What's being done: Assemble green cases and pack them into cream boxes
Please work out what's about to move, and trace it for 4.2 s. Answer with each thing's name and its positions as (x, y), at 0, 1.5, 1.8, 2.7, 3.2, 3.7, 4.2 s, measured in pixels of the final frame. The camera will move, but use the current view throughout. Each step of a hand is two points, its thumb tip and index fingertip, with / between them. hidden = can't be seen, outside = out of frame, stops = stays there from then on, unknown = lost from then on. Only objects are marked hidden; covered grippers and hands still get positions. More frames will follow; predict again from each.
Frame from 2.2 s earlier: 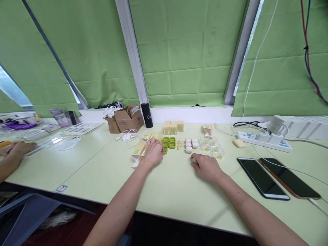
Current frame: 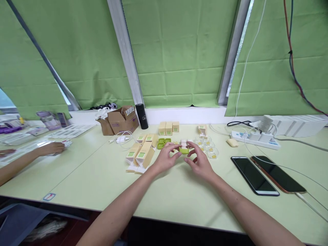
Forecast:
small green case: (183, 150) (186, 154) (178, 148) (171, 144) (176, 148) (179, 149) (179, 150)
left hand: (182, 152)/(182, 147) (183, 159)/(187, 147) (178, 153)/(179, 143) (172, 150)/(170, 140) (176, 154)/(175, 143) (177, 156)/(178, 145) (178, 157)/(179, 146)
right hand: (186, 158)/(186, 143) (186, 156)/(183, 149) (187, 156)/(183, 151) (181, 159)/(175, 158) (185, 161)/(177, 162) (189, 149)/(188, 149) (192, 147)/(192, 150)

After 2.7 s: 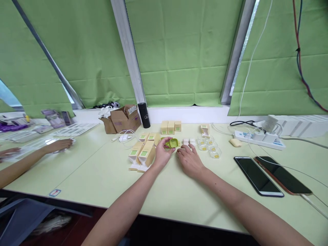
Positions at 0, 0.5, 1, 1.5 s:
small green case: (173, 143) (178, 147) (181, 148) (182, 149)
left hand: (174, 149)/(173, 139) (178, 153)/(178, 142) (180, 155)/(181, 144) (180, 156)/(182, 145)
right hand: (183, 158)/(178, 157) (188, 160)/(180, 161) (192, 148)/(191, 148) (195, 146)/(195, 150)

